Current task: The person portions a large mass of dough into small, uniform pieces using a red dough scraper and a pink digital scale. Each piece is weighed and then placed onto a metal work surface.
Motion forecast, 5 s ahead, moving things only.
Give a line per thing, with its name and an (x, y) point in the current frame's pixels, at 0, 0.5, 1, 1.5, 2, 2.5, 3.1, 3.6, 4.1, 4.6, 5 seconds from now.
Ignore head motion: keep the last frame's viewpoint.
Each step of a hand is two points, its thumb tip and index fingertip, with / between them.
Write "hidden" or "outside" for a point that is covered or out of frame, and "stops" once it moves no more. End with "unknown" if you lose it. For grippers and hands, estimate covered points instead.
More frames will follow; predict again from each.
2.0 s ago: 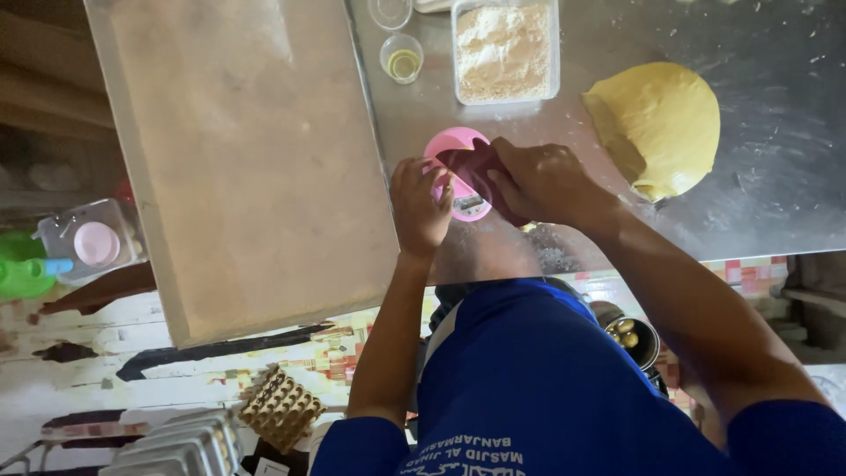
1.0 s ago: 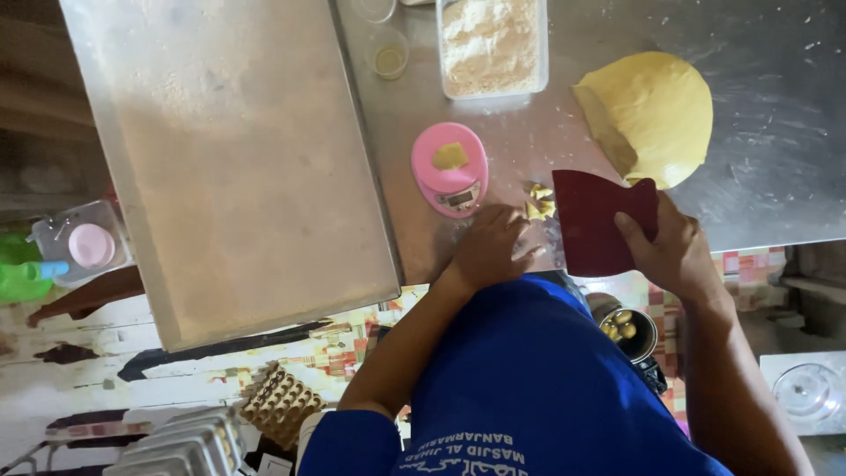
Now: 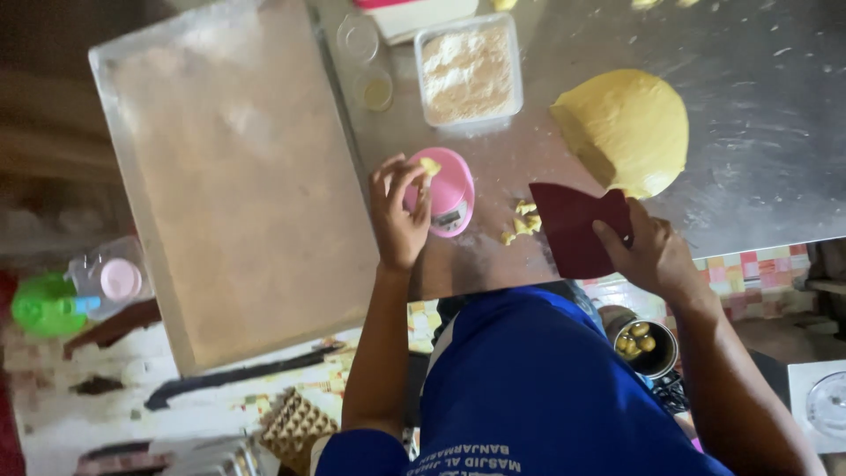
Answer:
red dough scraper: (579, 229) (700, 239) (766, 188) (583, 103) (571, 99) (656, 176) (553, 242) (581, 243) (567, 248) (558, 247) (546, 245)
small yellow dough piece: (428, 168) (608, 36) (600, 10) stops
left hand: (421, 185)/(419, 167) (604, 37)/(608, 25) (624, 8)/outside (578, 98)/(570, 88) (548, 142)/(559, 124) (447, 183)/(443, 173) (506, 245)/(506, 238) (446, 209)/(447, 199) (453, 235)/(451, 231) (506, 252)/(497, 245) (516, 238)/(509, 223)
right hand: (600, 229)/(618, 200) (723, 237)/(731, 234) (761, 191)/(782, 188) (594, 99)/(606, 72) (578, 92)/(595, 78) (679, 175)/(701, 166) (563, 246)/(584, 222) (588, 247)/(614, 242) (578, 256)/(604, 239) (566, 251)/(586, 238) (557, 248)/(571, 233)

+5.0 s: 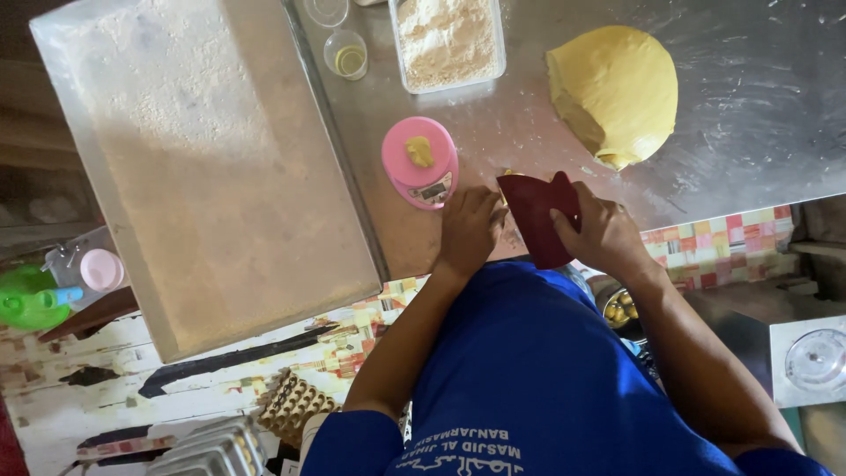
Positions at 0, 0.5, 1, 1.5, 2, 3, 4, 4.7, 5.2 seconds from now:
red dough scraper: (539, 216) (526, 209) (566, 207) (643, 191) (687, 177) (671, 119) (631, 108) (606, 123) (635, 178)
small yellow dough piece: (419, 151) (419, 151) (414, 150) outside outside stops
small yellow dough piece: hidden hidden hidden hidden hidden hidden (585, 160) (568, 156) (429, 151)
left hand: (508, 209)/(501, 194) (500, 208)/(498, 206) (416, 163)/(415, 146) outside outside (587, 158)/(583, 138) (588, 180)/(576, 152) (565, 158)/(563, 151) (430, 161)/(411, 149)
right hand: (550, 218)/(564, 202) (535, 209)/(546, 183) (580, 208)/(598, 186) (653, 193)/(679, 170) (710, 180)/(724, 159) (711, 116)/(716, 119) (656, 119)/(669, 121) (615, 119)/(629, 102) (659, 173)/(676, 166)

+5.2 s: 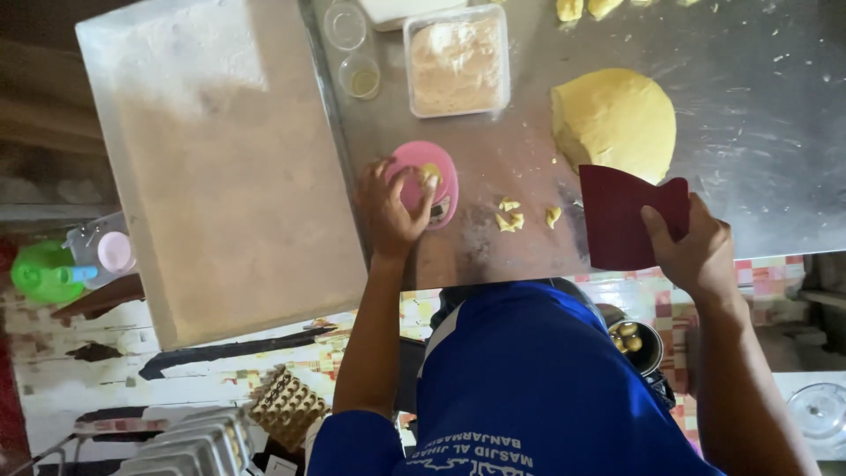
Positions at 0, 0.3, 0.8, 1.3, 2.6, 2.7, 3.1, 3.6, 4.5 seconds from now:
red dough scraper: (628, 217) (607, 212) (576, 214) (467, 208) (581, 226) (585, 224) (591, 214) (647, 217) (650, 154)
small yellow dough piece: (430, 173) (424, 173) (424, 173) (413, 175) (415, 174) (415, 174) (417, 170) (540, 8) (543, 12)
left hand: (428, 184)/(411, 170) (395, 181)/(374, 163) (405, 183)/(397, 166) (402, 191)/(398, 184) (501, 240)/(495, 216) (454, 218)/(445, 201) (410, 174)/(416, 169) (532, 20)/(538, 10) (555, 29)/outside
right hand: (650, 214)/(669, 209) (629, 208)/(646, 205) (598, 213)/(618, 209) (477, 212)/(496, 191) (605, 225)/(623, 219) (608, 221)/(626, 215) (616, 211)/(631, 198) (676, 218)/(690, 207) (676, 150)/(692, 120)

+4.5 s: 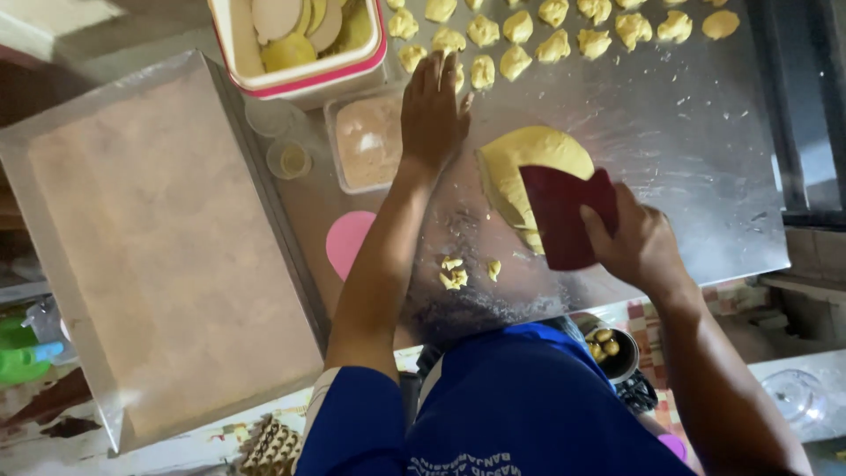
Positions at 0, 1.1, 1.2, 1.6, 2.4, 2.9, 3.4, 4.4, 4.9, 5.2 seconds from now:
red dough scraper: (567, 216) (504, 169) (529, 192) (502, 220) (539, 266) (486, 288) (397, 292) (511, 280) (567, 282) (562, 266)
small yellow dough piece: hidden (474, 210) (476, 210) (478, 216) (348, 251) stops
left hand: (469, 95)/(453, 53) (476, 237)/(458, 224) (486, 234)/(467, 209) (484, 224)/(479, 212) (386, 291)/(340, 253) (320, 290)/(307, 283) (340, 266)/(331, 262) (427, 273)/(426, 261) (492, 267)/(478, 250) (344, 265)/(344, 254)
right hand: (588, 213)/(601, 181) (522, 176)/(538, 169) (540, 194)/(561, 187) (504, 212)/(518, 200) (555, 260)/(575, 254) (502, 280)/(523, 269) (403, 288)/(416, 263) (526, 281)/(551, 251) (585, 288)/(611, 270) (582, 270)/(603, 249)

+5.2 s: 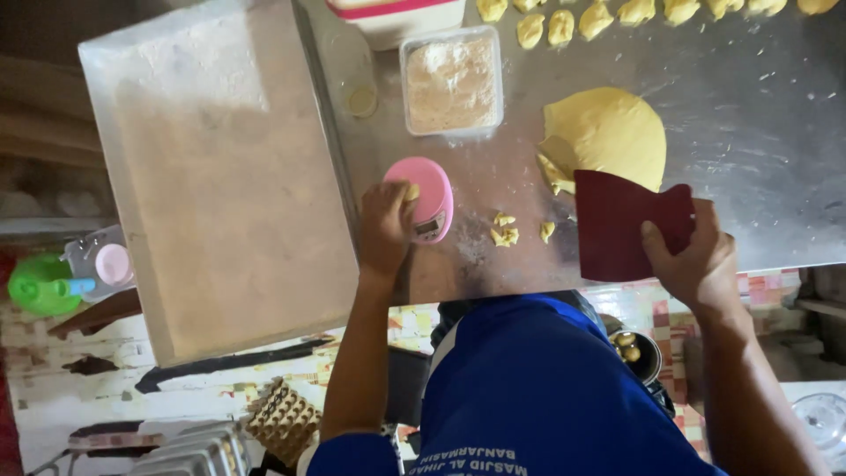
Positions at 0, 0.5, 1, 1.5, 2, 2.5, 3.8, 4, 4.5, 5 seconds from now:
red dough scraper: (628, 225) (647, 233) (698, 254) (676, 221) (602, 187) (558, 160) (558, 251) (541, 261) (529, 259) (415, 216)
small yellow dough piece: (411, 192) (529, 105) (492, 17) (492, 41) stops
small yellow dough piece: hidden hidden hidden hidden hidden (538, 172) (404, 201) (404, 201) (404, 201) (403, 192)
clear square flour container: (452, 81) (452, 81) (407, 105) (414, 101) (420, 104) stops
left hand: (411, 197)/(409, 189) (528, 119)/(531, 95) (490, 40)/outside (513, 55)/(508, 20) (530, 210)/(538, 148) (540, 175)/(539, 170) (381, 243)/(381, 241) (403, 251)/(401, 248) (418, 238)/(411, 232) (404, 216)/(398, 210)
right hand: (651, 229)/(675, 210) (675, 238)/(702, 216) (722, 261)/(751, 249) (703, 228)/(725, 212) (606, 183)/(622, 167) (564, 154)/(575, 137) (583, 252)/(596, 235) (564, 261)/(577, 238) (546, 261)/(564, 236) (420, 219)/(426, 202)

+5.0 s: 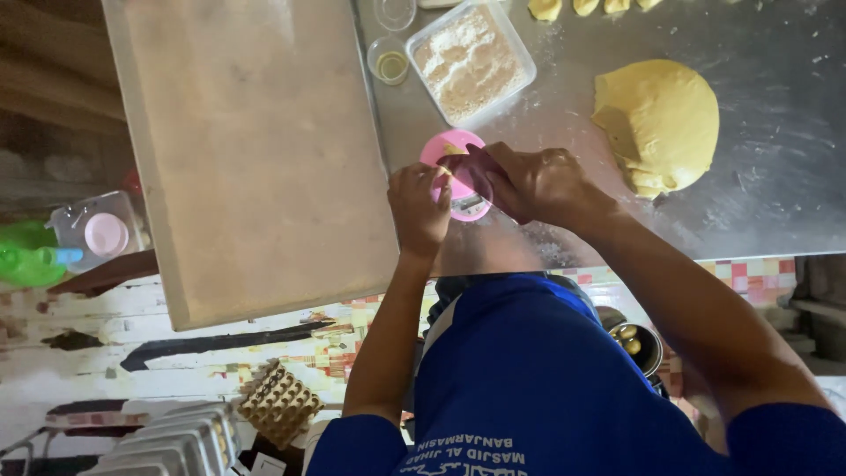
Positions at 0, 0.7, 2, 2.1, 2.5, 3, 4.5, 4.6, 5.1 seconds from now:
red dough scraper: (477, 172) (578, 225) (613, 239) (597, 241) (579, 232) (569, 223) (803, 292) (808, 290) (809, 205)
small yellow dough piece: (449, 155) (456, 159) (456, 159) (456, 159) (456, 159) (456, 159) outside outside outside
left hand: (446, 182)/(441, 175) (439, 200)/(429, 185) (506, 209)/(505, 199) (517, 216)/(512, 204) (539, 221)/(533, 209) (537, 218)/(533, 216) outside outside (747, 53)/(742, 60)
right hand: (484, 175)/(490, 158) (595, 226)/(614, 208) (638, 239)/(656, 212) (608, 238)/(625, 216) (588, 228)/(598, 208) (583, 215)/(588, 195) (833, 298)/outside (841, 296)/outside (835, 204)/(833, 198)

